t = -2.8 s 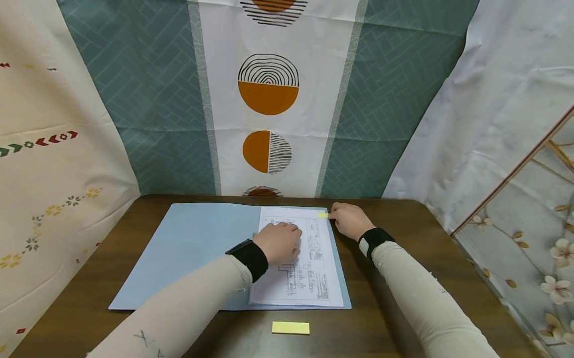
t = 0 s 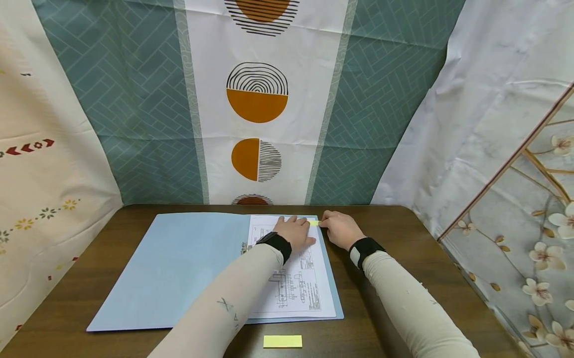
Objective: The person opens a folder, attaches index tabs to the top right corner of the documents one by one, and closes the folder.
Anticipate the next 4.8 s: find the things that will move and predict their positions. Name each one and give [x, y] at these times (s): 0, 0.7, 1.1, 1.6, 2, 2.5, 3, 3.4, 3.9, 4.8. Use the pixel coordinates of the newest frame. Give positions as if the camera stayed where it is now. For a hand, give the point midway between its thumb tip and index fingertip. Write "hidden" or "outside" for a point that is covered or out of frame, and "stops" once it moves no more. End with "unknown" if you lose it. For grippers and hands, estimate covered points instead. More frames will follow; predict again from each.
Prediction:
left hand: [310, 232] [313, 234] [309, 232] [308, 232] [306, 232] [299, 241] [299, 252] [298, 265] [296, 286] [294, 308]
right hand: [321, 227] [321, 227] [321, 227] [321, 227] [321, 227] [320, 228] [324, 231] [326, 243] [331, 268] [333, 302]

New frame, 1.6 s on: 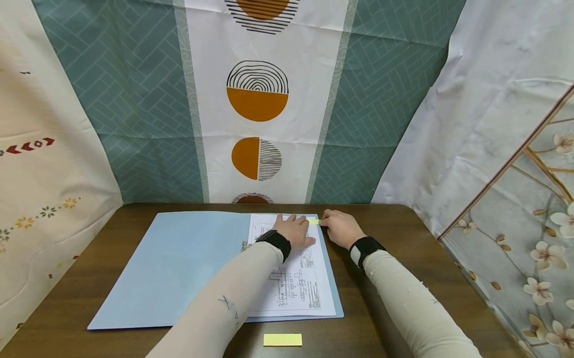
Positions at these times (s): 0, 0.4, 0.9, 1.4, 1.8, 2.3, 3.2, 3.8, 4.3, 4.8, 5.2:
left hand: [308, 231] [306, 231] [299, 240] [299, 251] [298, 264] [296, 285] [294, 307] [292, 309] [292, 312] [292, 312] [289, 306]
right hand: [321, 226] [321, 226] [320, 227] [325, 229] [326, 242] [332, 267] [333, 301] stops

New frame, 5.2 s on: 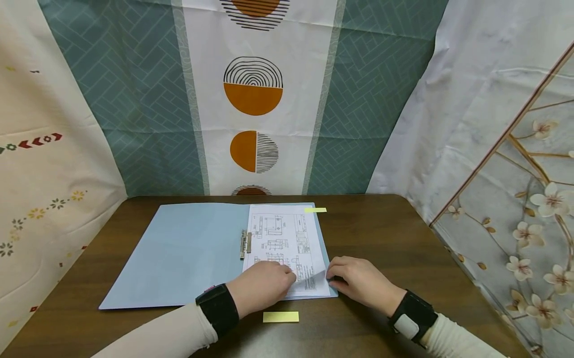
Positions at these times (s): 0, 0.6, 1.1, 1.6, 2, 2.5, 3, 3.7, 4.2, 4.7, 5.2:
yellow index tab: [316, 210] [316, 210] [316, 210] [317, 209] [312, 196] [262, 165] [217, 176] [202, 195] [209, 191] [200, 207] [200, 207]
white technical drawing sheet: [283, 247] [283, 245] [283, 241] [284, 232] [281, 227] [258, 227] [235, 234] [230, 243] [230, 245] [226, 245] [224, 243]
left hand: [286, 287] [284, 282] [293, 272] [294, 253] [272, 241] [230, 247] [210, 258] [205, 272] [210, 273] [209, 274] [230, 265]

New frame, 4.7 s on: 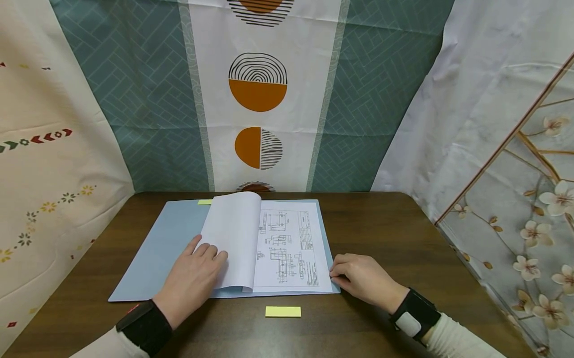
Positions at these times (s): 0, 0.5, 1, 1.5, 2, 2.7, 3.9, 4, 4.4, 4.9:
left hand: [213, 268] [233, 260] [251, 265] [263, 281] [270, 304] [273, 319] [271, 316] [271, 317] [270, 313] [277, 304]

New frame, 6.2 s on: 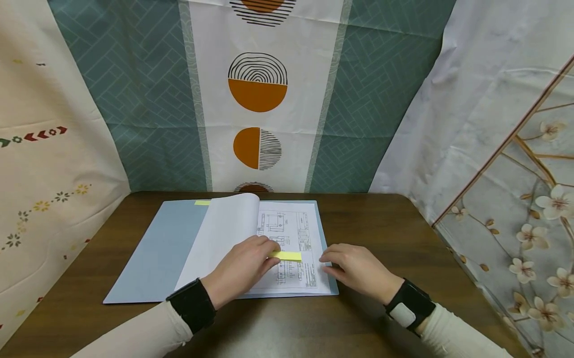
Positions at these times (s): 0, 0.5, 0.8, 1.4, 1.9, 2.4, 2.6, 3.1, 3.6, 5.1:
pad of yellow index tabs: [286, 256] [286, 255] [287, 256] [286, 257] [286, 258] [288, 259] [288, 260] [289, 264] [290, 268] [281, 278]
yellow index tab: hidden hidden hidden hidden hidden hidden hidden [292, 260] [289, 257] [298, 249]
left hand: [276, 261] [278, 260] [278, 261] [279, 262] [279, 262] [280, 264] [279, 265] [280, 267] [281, 271] [273, 281]
right hand: [320, 269] [296, 262] [295, 263] [295, 263] [297, 260] [296, 260] [297, 260] [299, 258] [298, 256] [309, 252]

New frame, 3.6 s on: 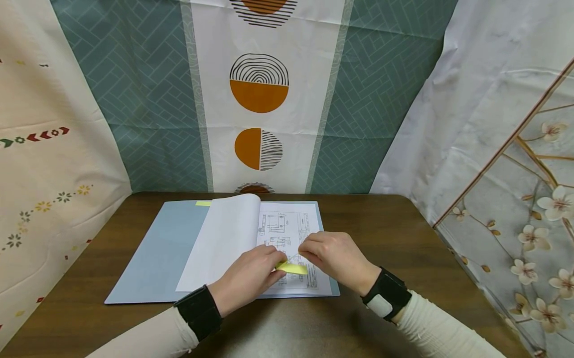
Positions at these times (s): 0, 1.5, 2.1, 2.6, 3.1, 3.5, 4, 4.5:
pad of yellow index tabs: [291, 268] [283, 278] [285, 297] [284, 313] [281, 320] stops
yellow index tab: [291, 258] [300, 250] stops
left hand: [282, 272] [274, 282] [276, 300] [275, 317] [271, 325] [269, 327] [271, 327] [279, 293]
right hand: [299, 257] [310, 252] stops

